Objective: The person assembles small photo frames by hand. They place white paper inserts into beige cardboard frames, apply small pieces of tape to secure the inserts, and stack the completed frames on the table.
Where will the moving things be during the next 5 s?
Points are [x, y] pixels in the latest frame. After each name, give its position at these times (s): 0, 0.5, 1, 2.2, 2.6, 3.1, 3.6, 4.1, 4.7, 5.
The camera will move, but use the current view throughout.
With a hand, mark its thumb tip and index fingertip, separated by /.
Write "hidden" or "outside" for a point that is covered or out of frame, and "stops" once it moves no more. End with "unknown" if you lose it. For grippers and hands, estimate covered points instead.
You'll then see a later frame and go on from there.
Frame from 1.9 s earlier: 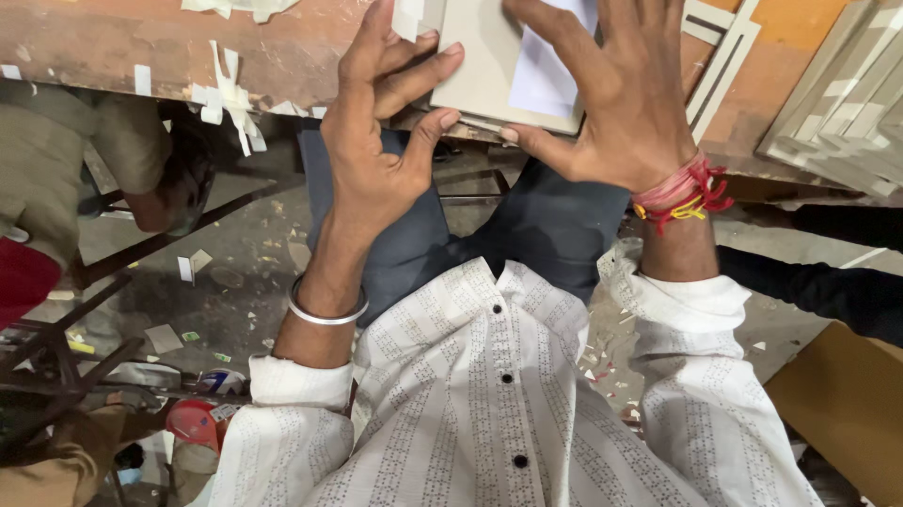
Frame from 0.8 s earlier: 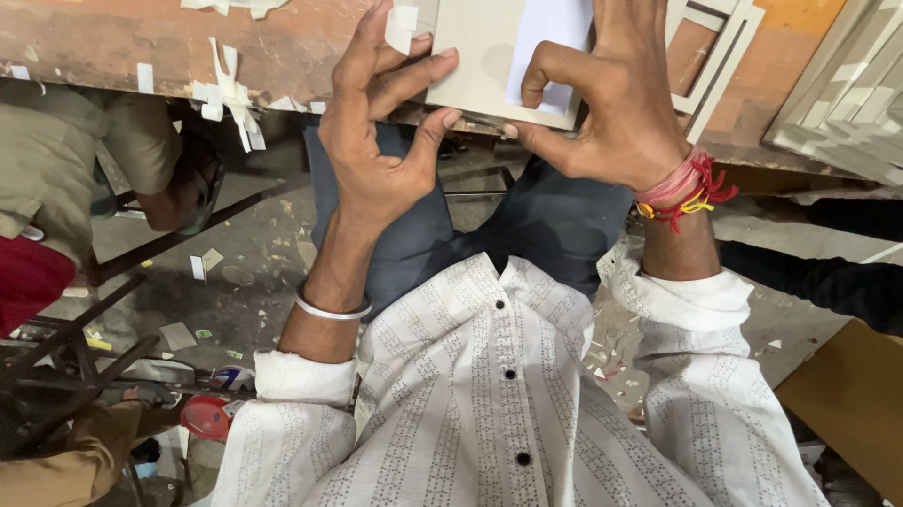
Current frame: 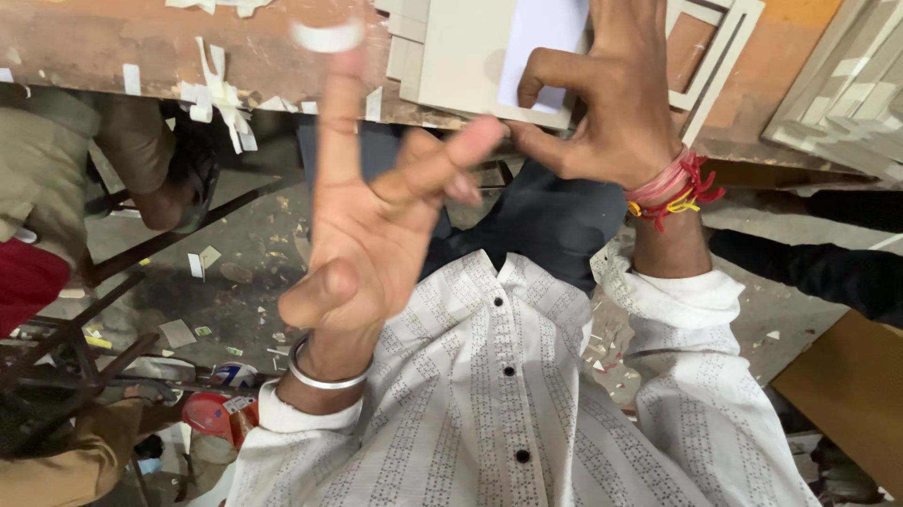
beige cardboard window frame with white lining: [499, 45] [499, 45] [497, 50] [472, 70] [467, 132] [574, 100] [579, 95] [491, 74] [481, 17] [498, 13]
small piece of masking tape: [327, 37] [394, 59] [449, 151] [431, 144] [441, 223] [503, 184] [497, 169] [411, 79] [440, 92] [451, 97]
left hand: [351, 274]/[337, 67] [304, 300]/[404, 77] [444, 148]/[452, 163] [434, 148]/[433, 138] [403, 165]/[403, 166] [500, 211]/[487, 184] [523, 197]/[498, 179] [433, 89]/[414, 80] [511, 119]/[473, 49] [464, 87]/[467, 62]
right hand: [521, 131]/[541, 101] [517, 135]/[542, 103] [519, 132]/[540, 105] [500, 154]/[507, 45] [459, 227]/[508, 110] [501, 192]/[604, 141] [505, 182]/[585, 145] [474, 231]/[516, 190] [473, 216]/[499, 179] [481, 216]/[490, 209]

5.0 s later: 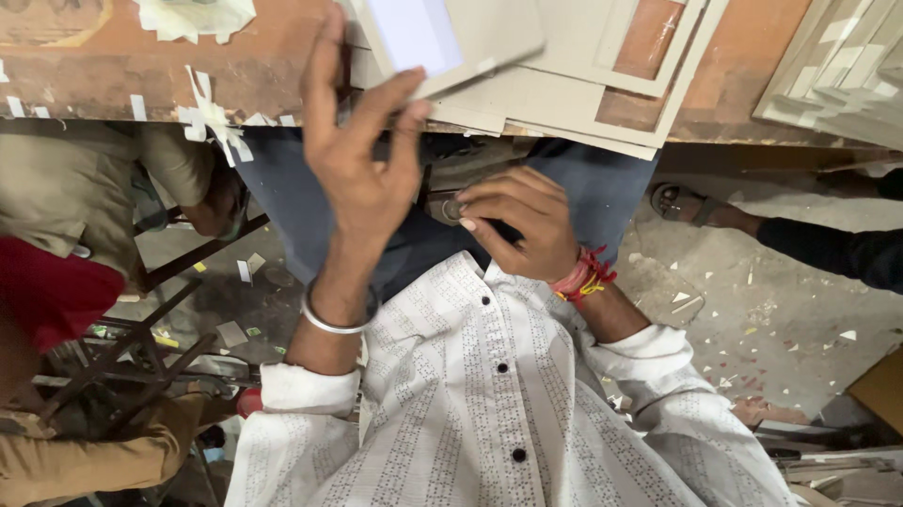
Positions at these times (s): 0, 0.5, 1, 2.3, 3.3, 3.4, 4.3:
beige cardboard window frame with white lining: [451, 25] [456, 39] [448, 11] outside outside stops
small piece of masking tape: [403, 111] [428, 114] [445, 103] hidden hidden hidden hidden
left hand: [426, 99]/[424, 75] [363, 85]/[369, 48] [427, 111]/[402, 74] unknown
right hand: [461, 220]/[468, 214] [466, 248]/[443, 220] [458, 258]/[433, 221] [435, 242]/[428, 221] [446, 250]/[441, 222] [442, 254]/[436, 225] [555, 213]/[560, 216]

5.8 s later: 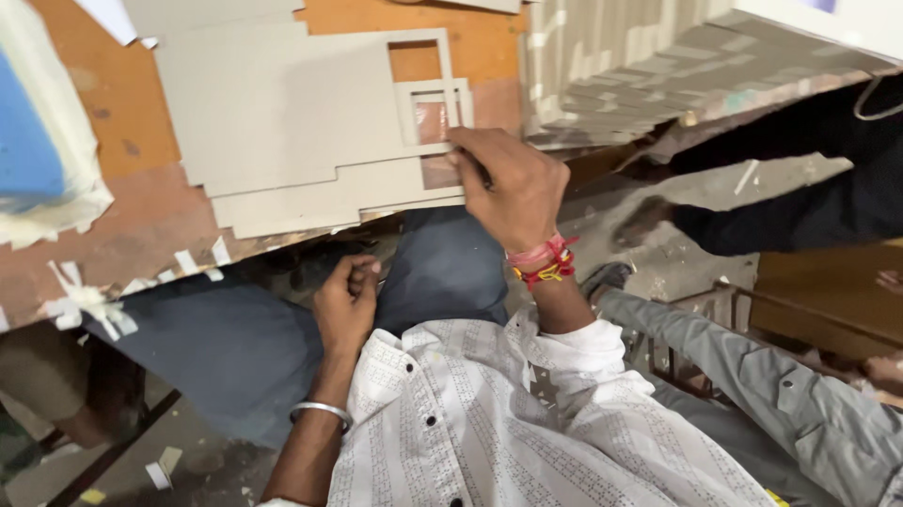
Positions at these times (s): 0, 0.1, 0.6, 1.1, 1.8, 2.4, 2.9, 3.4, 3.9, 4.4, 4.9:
beige cardboard window frame with white lining: [299, 104] [300, 104] [310, 124] [313, 135] [305, 209] [392, 248] [387, 360] [387, 392] [338, 332] [320, 226] [323, 226]
left hand: [375, 267]/[369, 260] [373, 266]/[369, 260] [373, 265]/[370, 257] [377, 266]/[373, 259] [324, 268]/[324, 255] [346, 266]/[340, 236] [364, 371]/[346, 362] [347, 397]/[334, 409] [191, 326]/[236, 354] [196, 175]/[211, 237] [195, 175]/[212, 235]
right hand: [456, 150]/[453, 128] [454, 156]/[445, 131] [453, 185]/[431, 168] [429, 188]/[415, 165] [420, 292]/[421, 274] [477, 215]/[483, 191] [516, 345]/[464, 297] [458, 492]/[453, 393] [366, 382]/[350, 290] [368, 368]/[430, 307] [314, 436]/[279, 494]

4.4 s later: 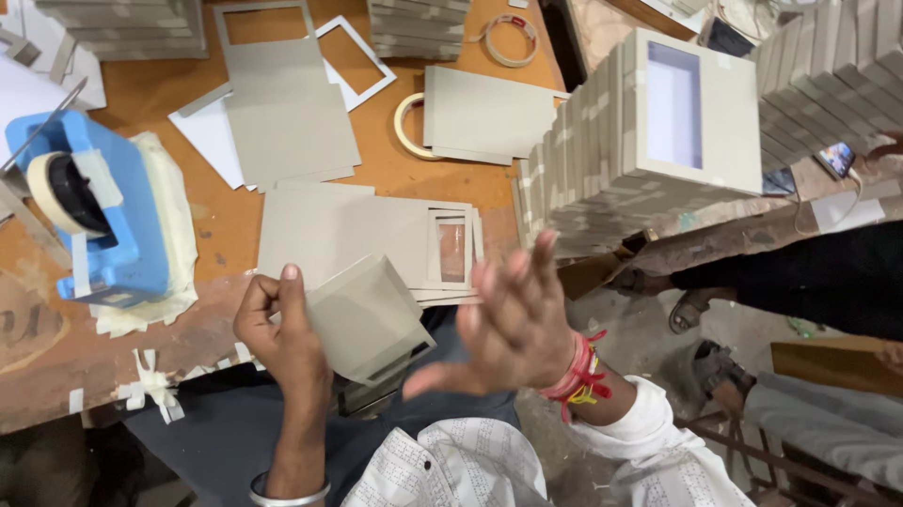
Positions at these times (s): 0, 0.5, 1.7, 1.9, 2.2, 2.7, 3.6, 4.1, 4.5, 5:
beige cardboard window frame with white lining: [364, 318] [366, 319] [349, 210] [366, 209] [367, 210] [391, 225] [391, 222] [387, 221] [388, 222] [396, 218]
left hand: [291, 272]/[289, 318] [289, 272]/[290, 317] [343, 341]/[339, 324] [354, 335]/[352, 328] [371, 334]/[372, 328] [400, 336]/[399, 335] [67, 306]/[64, 296] [108, 342]/[122, 360] [88, 278]/outside [316, 345]/[275, 339]
right hand: [412, 403]/[471, 308] [383, 428]/[408, 368] [327, 338]/[316, 305] [344, 352]/[343, 307] [347, 343]/[338, 309] [388, 352]/[392, 305] [382, 324]/[392, 293] [384, 321]/[392, 291] [385, 322]/[395, 290] [384, 330]/[394, 292]

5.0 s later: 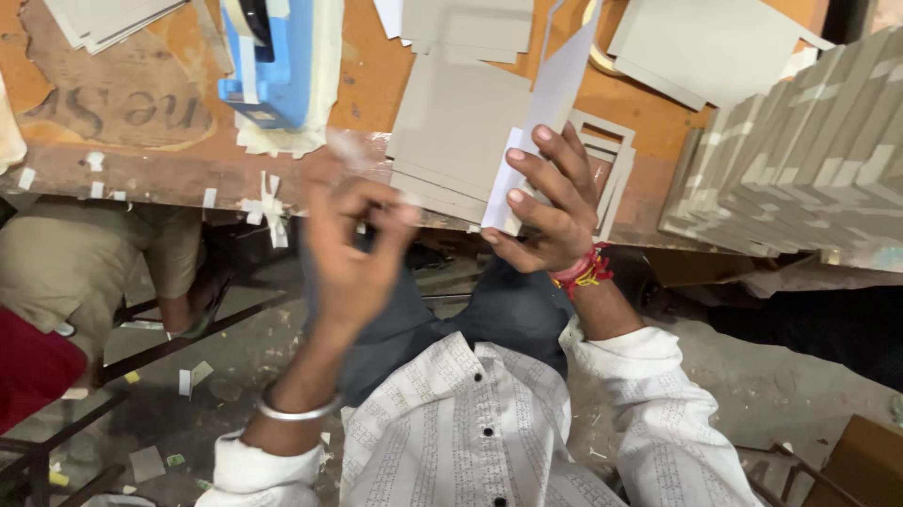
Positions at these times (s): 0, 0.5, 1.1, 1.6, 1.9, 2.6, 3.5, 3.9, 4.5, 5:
beige cardboard window frame with white lining: [550, 106] [549, 123] [546, 126] [547, 124] [549, 123] [576, 147] [530, 149] [528, 148] stops
small piece of masking tape: [353, 146] [457, 183] [455, 188] [469, 205] [444, 172] [410, 165] [412, 170] [409, 170] [476, 252] [488, 221]
small piece of masking tape: [409, 208] [501, 228] [503, 223] [506, 219] [516, 222] hidden hidden hidden hidden hidden
left hand: [408, 210]/[372, 186] [507, 223]/[465, 184] [506, 224]/[463, 189] [501, 227]/[462, 198] [494, 220]/[454, 173] [437, 184]/[417, 161] [478, 209]/[411, 154] [488, 214]/[414, 149] [481, 246]/[473, 243] [488, 225]/[484, 241]
right hand: [479, 225]/[512, 190] [475, 228]/[507, 187] [499, 213]/[509, 190] [507, 236]/[512, 193] [499, 232]/[523, 193] [503, 228]/[563, 215] [493, 212]/[499, 209] [491, 217]/[503, 212] [492, 220]/[502, 206] [493, 222]/[509, 208]

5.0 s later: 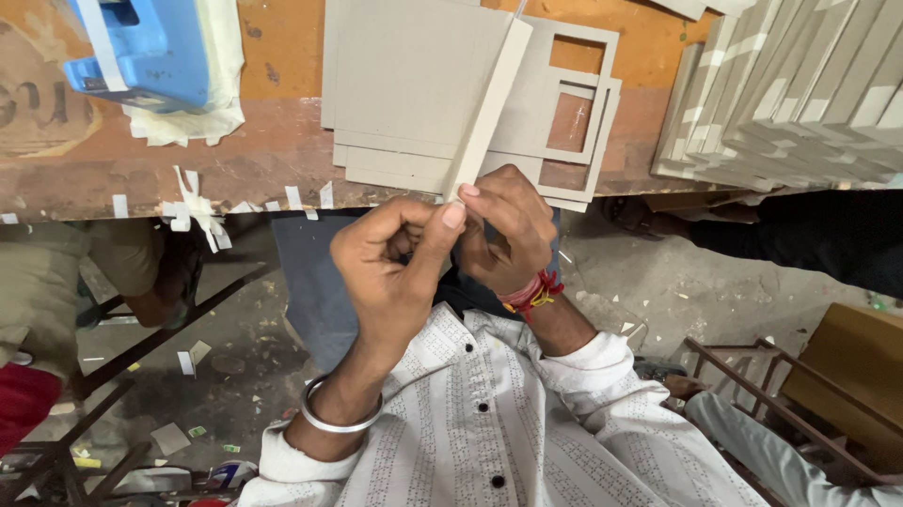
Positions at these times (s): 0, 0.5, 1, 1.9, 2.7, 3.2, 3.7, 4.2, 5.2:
beige cardboard window frame with white lining: [488, 110] [473, 90] [487, 121] [496, 86] [495, 42] [374, 57] [432, 190] [437, 130] [440, 80]
left hand: [453, 212]/[452, 228] [425, 194]/[403, 224] [469, 295]/[445, 282] [485, 313]/[456, 277] [455, 244]/[441, 236] [368, 186]/[346, 178] [390, 206]/[379, 192] [377, 180]/[362, 112] [392, 162]/[397, 141]
right hand: [462, 199]/[476, 187] [425, 230]/[443, 193] [442, 193]/[479, 167] [443, 203]/[460, 175] [433, 200]/[441, 198] [456, 202]/[492, 154] [445, 170]/[457, 141] [430, 219]/[421, 158] [434, 168]/[443, 148]

